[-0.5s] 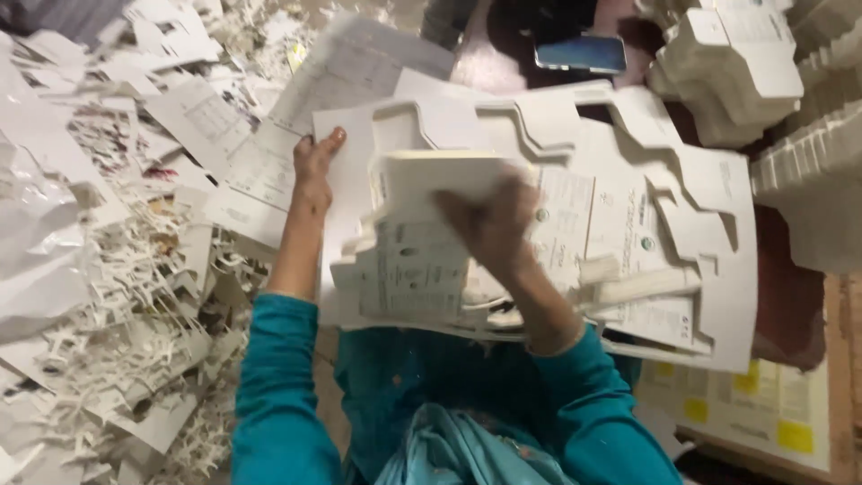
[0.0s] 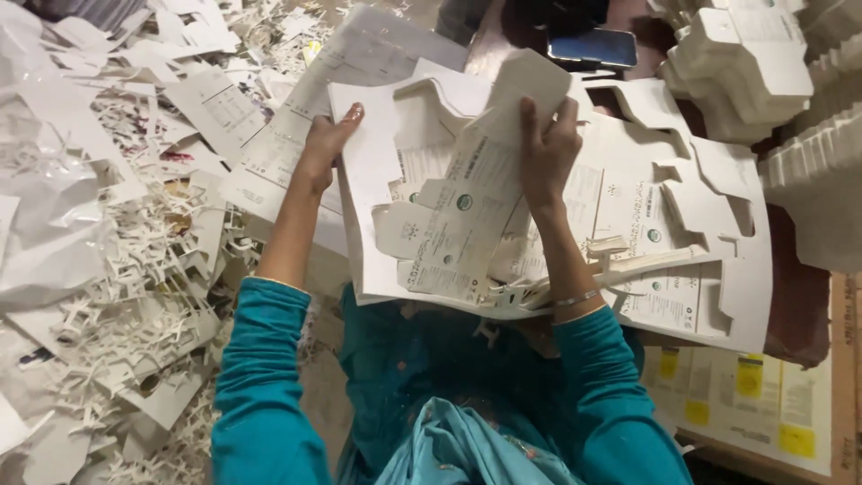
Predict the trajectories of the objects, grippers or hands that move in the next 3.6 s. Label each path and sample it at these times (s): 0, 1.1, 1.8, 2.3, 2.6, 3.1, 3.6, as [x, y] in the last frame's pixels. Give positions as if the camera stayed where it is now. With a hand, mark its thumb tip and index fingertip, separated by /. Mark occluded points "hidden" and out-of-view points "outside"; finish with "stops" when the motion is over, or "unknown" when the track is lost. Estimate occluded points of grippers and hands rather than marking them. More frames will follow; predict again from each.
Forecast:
bunch of printed die-cut carton blanks: [469, 199] [442, 204] [519, 226] [728, 196] [707, 140] [637, 161] [515, 112]
stack of large white die-cut cardboard sheets: [559, 216] [552, 223] [547, 186] [529, 188] [524, 194] [522, 220] [522, 220]
left hand: [367, 96]/[359, 111] [382, 129]/[373, 95] [349, 87]/[343, 111] [336, 69]/[332, 91] [363, 84]/[330, 108] [564, 171]/[560, 49] [512, 124]/[484, 81]
right hand: [526, 101]/[541, 107] [461, 122]/[503, 100] [547, 224]/[574, 219] [818, 260]/[812, 253] [756, 199]/[745, 187] [669, 198]/[701, 179] [573, 150]/[588, 121]

